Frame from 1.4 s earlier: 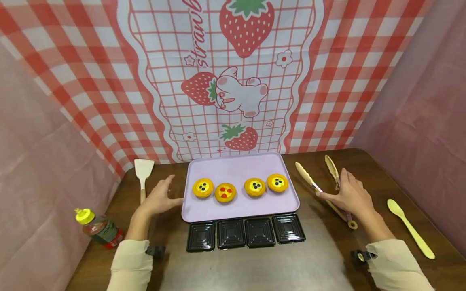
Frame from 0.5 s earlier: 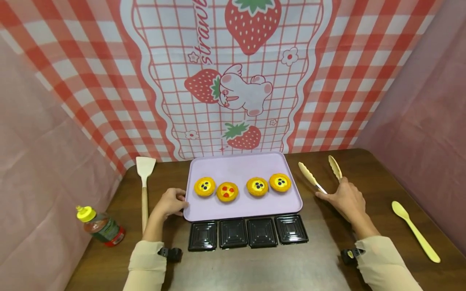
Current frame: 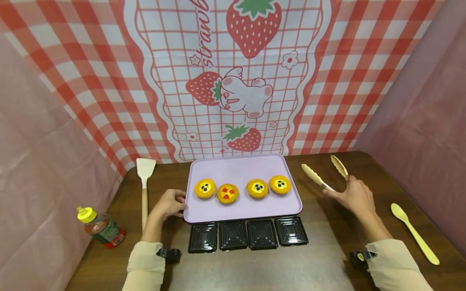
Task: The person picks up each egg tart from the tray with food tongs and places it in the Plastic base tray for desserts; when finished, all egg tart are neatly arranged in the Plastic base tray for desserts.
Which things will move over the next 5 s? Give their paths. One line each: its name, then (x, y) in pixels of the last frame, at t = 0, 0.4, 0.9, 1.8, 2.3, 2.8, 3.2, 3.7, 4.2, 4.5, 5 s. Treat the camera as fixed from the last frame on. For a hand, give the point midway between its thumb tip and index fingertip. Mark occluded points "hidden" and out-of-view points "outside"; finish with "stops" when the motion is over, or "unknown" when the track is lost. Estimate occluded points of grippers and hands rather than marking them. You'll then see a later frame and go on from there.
cream-tipped food tongs: (336, 188) (336, 183) (318, 190) (310, 193) (317, 194) (332, 211) (336, 226) (331, 233) (330, 230) (329, 225) (312, 196)
blueberry egg tart: (280, 185) (280, 185) (280, 185) (280, 186) (285, 185) (291, 200) (295, 216) (291, 228) stops
right hand: (334, 188) (332, 187) (312, 192) (306, 194) (312, 196) (326, 211) (332, 225) (326, 233) (327, 230) (326, 225) (309, 195)

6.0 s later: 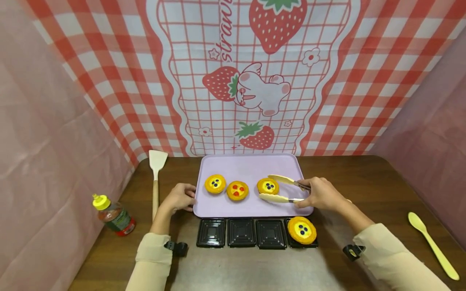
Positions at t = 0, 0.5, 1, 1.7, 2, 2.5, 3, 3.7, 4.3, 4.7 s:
cream-tipped food tongs: (297, 192) (297, 193) (300, 188) (315, 216) (314, 224) (309, 229) (308, 231) (313, 219) (287, 189) (275, 189)
blueberry egg tart: (268, 188) (268, 187) (269, 181) (272, 209) (272, 220) (272, 229) stops
right hand: (295, 193) (296, 193) (299, 189) (311, 214) (311, 224) (306, 231) (304, 233) (308, 217) (283, 189) (271, 191)

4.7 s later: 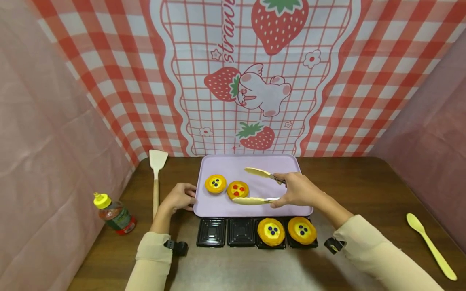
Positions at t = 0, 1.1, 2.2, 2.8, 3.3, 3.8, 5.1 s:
cream-tipped food tongs: (275, 189) (265, 191) (282, 212) (278, 223) (274, 226) (274, 225) (255, 181)
red-berry egg tart: (238, 191) (238, 189) (245, 210) (241, 224) (241, 228) stops
right hand: (271, 191) (264, 192) (280, 212) (276, 223) (271, 226) (271, 225) (252, 182)

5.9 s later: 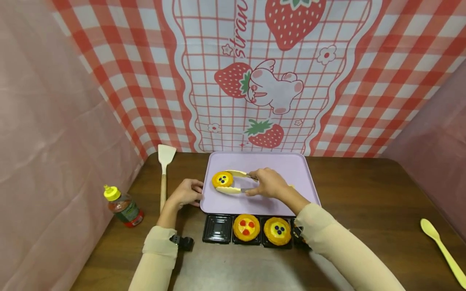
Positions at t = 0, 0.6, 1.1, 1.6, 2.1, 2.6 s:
cream-tipped food tongs: (248, 184) (249, 183) (254, 194) (254, 217) (249, 223) (248, 223)
blueberry egg tart: (223, 180) (223, 180) (223, 192) (217, 217) (216, 225) (216, 227)
right hand: (247, 184) (248, 184) (253, 196) (253, 217) (248, 223) (247, 224)

